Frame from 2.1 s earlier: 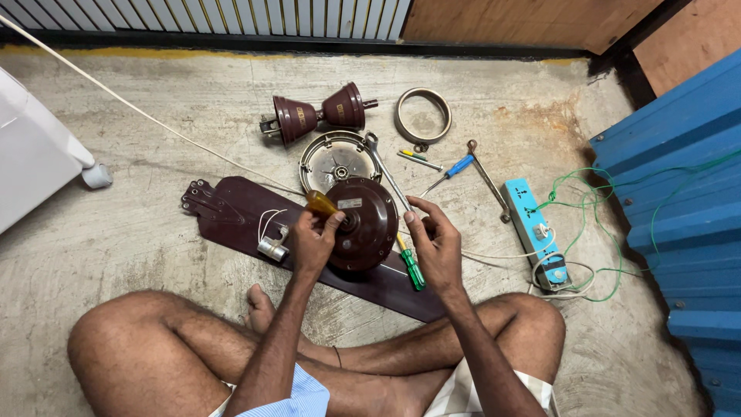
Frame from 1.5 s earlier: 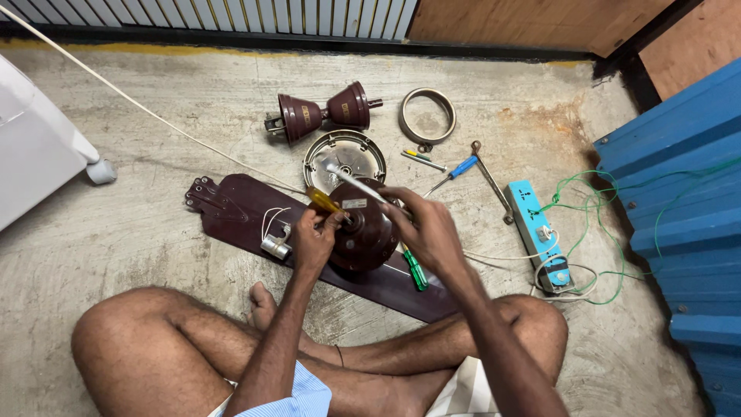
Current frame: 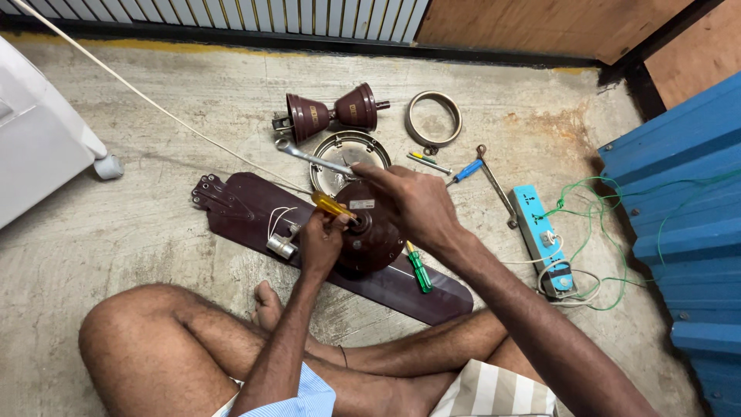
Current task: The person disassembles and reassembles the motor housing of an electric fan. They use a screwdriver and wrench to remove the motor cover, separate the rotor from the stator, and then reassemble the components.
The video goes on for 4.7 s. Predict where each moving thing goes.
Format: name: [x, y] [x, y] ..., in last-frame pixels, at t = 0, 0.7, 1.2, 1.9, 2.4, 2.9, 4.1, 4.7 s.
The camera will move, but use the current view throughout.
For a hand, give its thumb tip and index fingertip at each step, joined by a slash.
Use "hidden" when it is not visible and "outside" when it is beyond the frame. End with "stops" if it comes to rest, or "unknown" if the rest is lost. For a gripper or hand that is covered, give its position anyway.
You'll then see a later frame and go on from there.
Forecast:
yellow-handled screwdriver: [332, 206] [335, 207] [337, 208] [333, 207] [337, 212] [344, 213] stops
silver ring wrench: [322, 162] [308, 139] [303, 113] [321, 163] [345, 173] [358, 170] [368, 196] [367, 175]
right hand: [366, 192]/[356, 169] [362, 182]/[349, 157] [360, 180]/[346, 147] [374, 198]/[356, 172] [392, 212]/[379, 185] [403, 213]/[391, 184] [414, 220]/[397, 199] [412, 225]/[400, 197]

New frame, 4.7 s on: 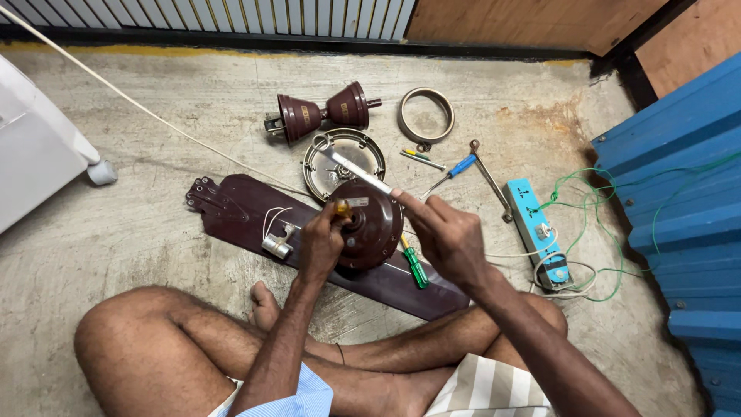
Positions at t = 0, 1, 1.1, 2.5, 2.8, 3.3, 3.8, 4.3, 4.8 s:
yellow-handled screwdriver: [343, 210] [342, 209] [338, 212] [330, 206] [309, 194] [305, 200] [275, 203] [261, 204] hidden
silver ring wrench: [360, 171] [350, 199] [344, 206] [345, 147] [443, 167] [419, 192] [353, 181] [378, 215] [399, 196]
maroon round motor cover: [366, 224] [366, 224] [366, 224] [366, 224] [366, 222] [361, 221] [315, 209] [308, 205] [318, 202]
left hand: [340, 214]/[341, 207] [341, 216]/[342, 200] [342, 215]/[343, 202] [342, 213]/[341, 208] [324, 206]/[325, 199] [329, 213]/[326, 206] [296, 207]/[316, 209] [290, 207]/[300, 199] [297, 212]/[299, 210]
right hand: [406, 221]/[393, 193] [401, 229]/[375, 199] [402, 236]/[369, 203] [399, 207]/[383, 173] [443, 207]/[437, 213] [400, 220]/[391, 229] [356, 217]/[348, 221] [374, 239]/[368, 246] [379, 230]/[385, 237]

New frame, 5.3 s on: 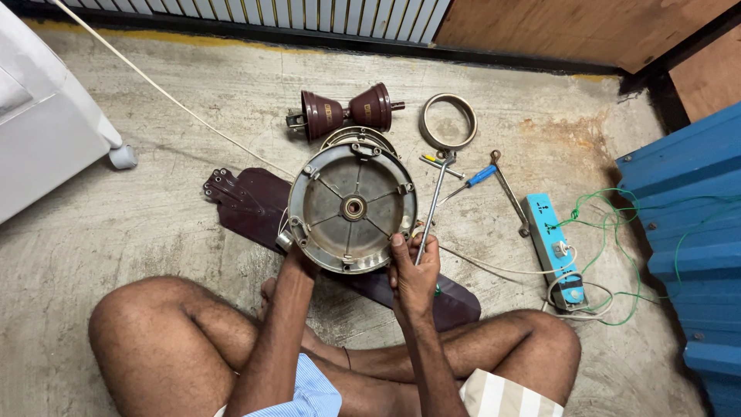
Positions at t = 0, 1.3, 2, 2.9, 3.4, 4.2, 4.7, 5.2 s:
yellow-handled screwdriver: hidden [315, 192] [335, 192] [400, 260] [401, 273] [413, 298] [410, 292] [407, 287]
silver ring wrench: [433, 206] [455, 251] [460, 245] stops
maroon round motor cover: [353, 208] [378, 228] [374, 239] [386, 247] [393, 257] [400, 284] [399, 281] [396, 279]
left hand: [311, 214]/[321, 217] [342, 198]/[332, 206] [352, 205]/[343, 193] [366, 206]/[368, 221] [378, 218]/[372, 239] [402, 252]/[378, 244] [397, 251]/[369, 235] [397, 250]/[372, 246]
right hand: [400, 236]/[412, 243] [454, 266]/[449, 276] [353, 209]/[362, 177] [413, 278]/[416, 265] [393, 273]/[406, 280] [412, 304]/[416, 289] [410, 294]/[414, 291] [409, 294]/[413, 286]

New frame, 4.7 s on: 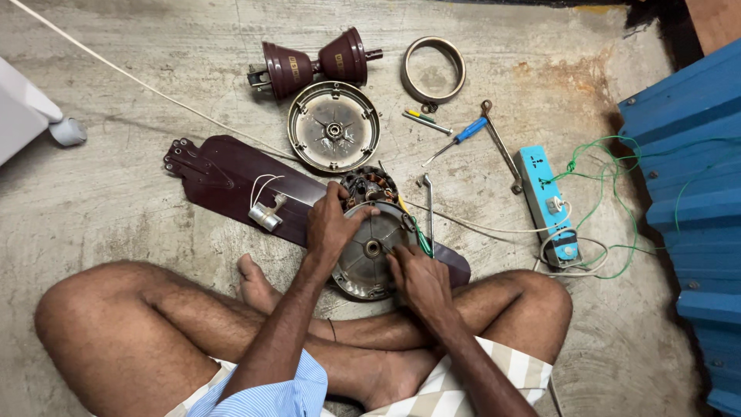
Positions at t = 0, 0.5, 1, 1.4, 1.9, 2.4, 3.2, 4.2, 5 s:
yellow-handled screwdriver: [391, 255] [389, 250] [389, 251] hidden hidden hidden hidden [397, 236] [396, 238]
maroon round motor cover: [372, 249] [369, 248] [373, 247] [374, 245] [379, 229] stops
left hand: [377, 212]/[347, 197] [378, 211]/[350, 208] [377, 211]/[350, 207] [375, 208]/[347, 209] [363, 196]/[343, 207] [368, 194]/[348, 209] [368, 196]/[349, 207] [368, 198]/[349, 208] [373, 205]/[351, 204]
right hand: [392, 257]/[396, 253] [391, 257]/[395, 248] [393, 254]/[400, 255] [391, 259]/[396, 265] [385, 245]/[383, 252] [398, 232]/[396, 232] [390, 230]/[389, 230] [403, 247]/[400, 238] [401, 243]/[403, 233]

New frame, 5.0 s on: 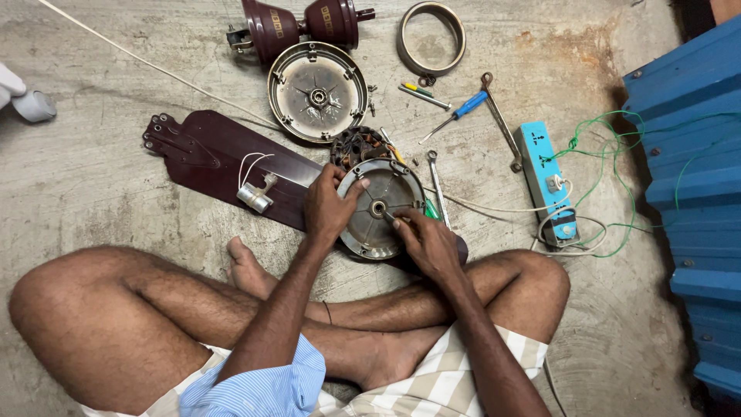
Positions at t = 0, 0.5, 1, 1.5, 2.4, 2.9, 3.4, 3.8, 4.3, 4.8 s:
yellow-handled screwdriver: [391, 218] [390, 209] [391, 207] [420, 217] [472, 235] [428, 226] [427, 227] [441, 219] [380, 206] [378, 153]
maroon round motor cover: [379, 208] [379, 205] [378, 204] [379, 207] [398, 221] [383, 236] [386, 236] [387, 239] [271, 152] [277, 160]
stator with copper windings: [361, 147] [361, 147] [361, 147] [361, 147] [361, 147] [361, 147] [361, 147] [361, 147] [361, 147] [367, 122]
left hand: [368, 183]/[345, 182] [368, 192]/[344, 179] [366, 193]/[344, 177] [367, 191]/[342, 176] [378, 222]/[378, 220] [342, 267]/[352, 210] [362, 235]/[333, 214] [370, 240]/[365, 226] [239, 171]/[253, 152] [259, 174]/[254, 156]
right hand: [397, 222]/[399, 212] [399, 199]/[405, 209] [399, 194]/[405, 201] [390, 213]/[394, 218] [492, 221]/[488, 226] [426, 231]/[424, 227] [419, 231]/[428, 226] [434, 225]/[435, 219] [353, 214]/[377, 201] [347, 152]/[375, 148]

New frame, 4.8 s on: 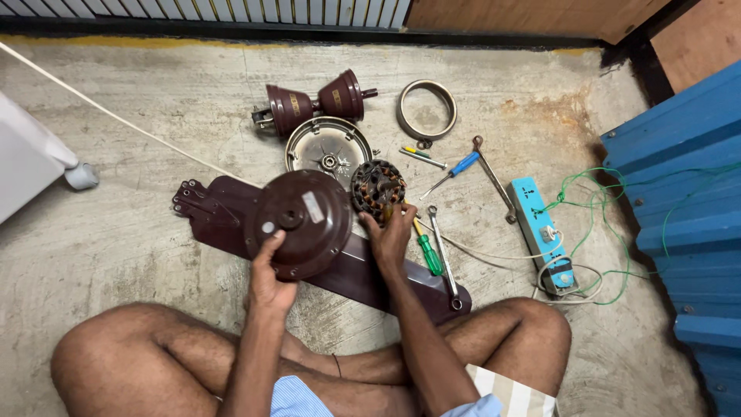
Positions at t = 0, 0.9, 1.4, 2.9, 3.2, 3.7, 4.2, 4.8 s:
yellow-handled screwdriver: [388, 214] [419, 232] [345, 245] [383, 238] [378, 237] [364, 226] stops
silver ring wrench: [445, 257] [445, 257] [445, 257] [445, 257] [445, 257] [445, 257] [441, 244] [448, 235]
maroon round motor cover: [299, 225] [330, 244] [319, 246] [356, 249] stops
left hand: [282, 237]/[276, 221] [323, 257]/[314, 252] [315, 259]/[271, 257] [368, 257]/[362, 227] [368, 246]/[367, 230] [361, 239]/[363, 227] [357, 235]/[355, 220] [359, 235]/[360, 226]
right hand: [359, 214]/[384, 210] [419, 235]/[432, 219] [347, 252]/[353, 233] [379, 242]/[386, 227] [373, 241]/[379, 224] [451, 231]/[448, 229] [440, 256]/[445, 254] [448, 243]/[448, 242]

